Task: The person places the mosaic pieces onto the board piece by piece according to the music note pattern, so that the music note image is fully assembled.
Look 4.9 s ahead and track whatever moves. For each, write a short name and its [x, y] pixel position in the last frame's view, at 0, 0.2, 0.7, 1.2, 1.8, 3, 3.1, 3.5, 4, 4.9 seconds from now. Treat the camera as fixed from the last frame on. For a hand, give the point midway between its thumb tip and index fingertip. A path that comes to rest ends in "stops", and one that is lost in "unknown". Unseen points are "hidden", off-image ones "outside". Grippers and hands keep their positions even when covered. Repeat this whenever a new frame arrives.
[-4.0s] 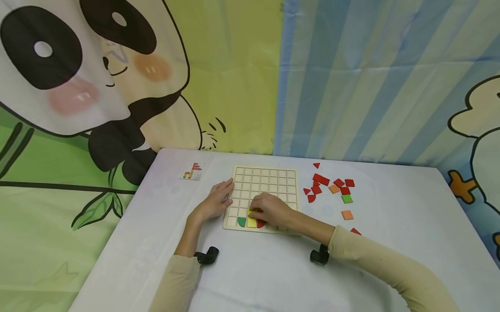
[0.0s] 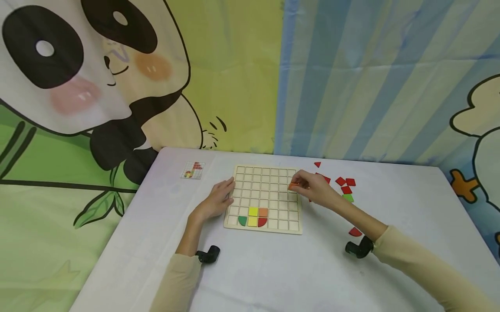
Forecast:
orange square tile: [293, 186] [273, 192] [245, 203] [242, 211] stops
red quarter-circle tile: [355, 232] [355, 232] [355, 232] [355, 232] [355, 232] [355, 232] [355, 232] [355, 232] [354, 231] [304, 203]
right hand: [290, 188] [270, 193] [241, 204] [241, 211] [240, 214] [312, 209] [316, 209] [339, 223] [350, 234] [305, 204]

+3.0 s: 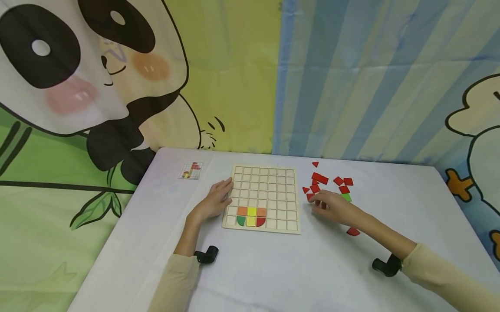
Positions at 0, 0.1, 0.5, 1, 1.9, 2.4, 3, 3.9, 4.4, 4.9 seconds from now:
red quarter-circle tile: [353, 232] [353, 232] [353, 232] [352, 231] [303, 203] [290, 196] [261, 196] [252, 202] stops
right hand: [310, 209] [314, 209] [337, 222] [348, 234] [303, 204] [285, 198] [257, 195] [249, 205] [279, 200] [306, 199]

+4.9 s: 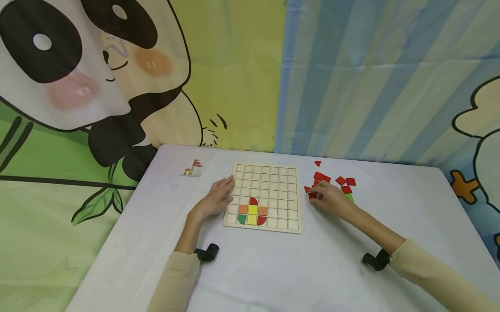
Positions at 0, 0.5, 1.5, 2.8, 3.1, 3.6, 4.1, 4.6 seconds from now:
red quarter-circle tile: [312, 196] [312, 196] [287, 192] [244, 200] stops
right hand: [308, 199] [308, 202] [283, 193] [241, 201] [242, 201] [241, 202] [256, 191] [327, 184]

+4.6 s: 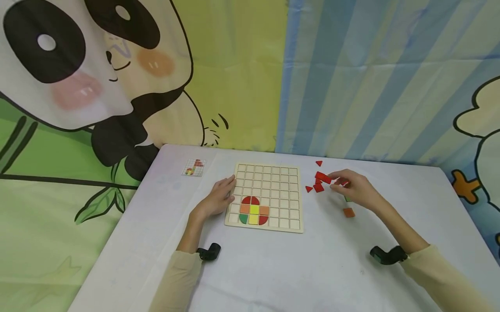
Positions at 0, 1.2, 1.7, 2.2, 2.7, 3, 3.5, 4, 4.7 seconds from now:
green square tile: [347, 198] [349, 196] [341, 195] [286, 192] [265, 201] stops
right hand: [328, 184] [346, 200] [339, 200] [286, 194] [263, 201] [263, 205] [266, 198] [323, 187] [346, 214]

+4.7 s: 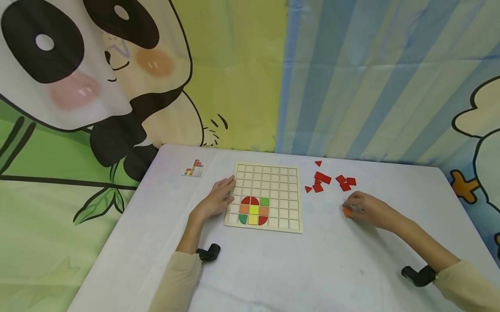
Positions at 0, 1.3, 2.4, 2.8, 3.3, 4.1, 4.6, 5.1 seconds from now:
orange square tile: [347, 211] [274, 189] [264, 193] stops
red square tile: [327, 179] [327, 179] [327, 179] [327, 179] [327, 179] [328, 178] [293, 178] [265, 184]
right hand: [345, 214] [273, 190] [265, 195] [295, 186] [326, 184] [326, 182] [289, 181] [262, 187]

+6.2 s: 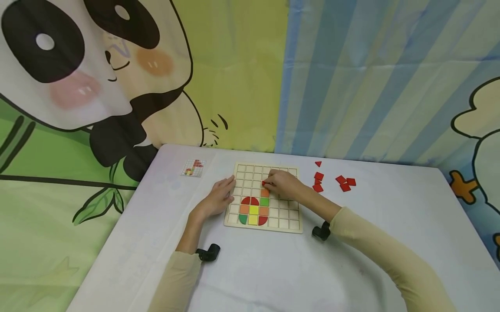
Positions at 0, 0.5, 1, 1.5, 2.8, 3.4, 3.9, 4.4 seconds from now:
red square tile: [319, 176] [319, 176] [319, 176] [319, 176] [320, 175] [288, 167] [266, 175] [266, 176]
right hand: [262, 187] [263, 187] [270, 182] [314, 171] [319, 177] [285, 166] [264, 175] [264, 178]

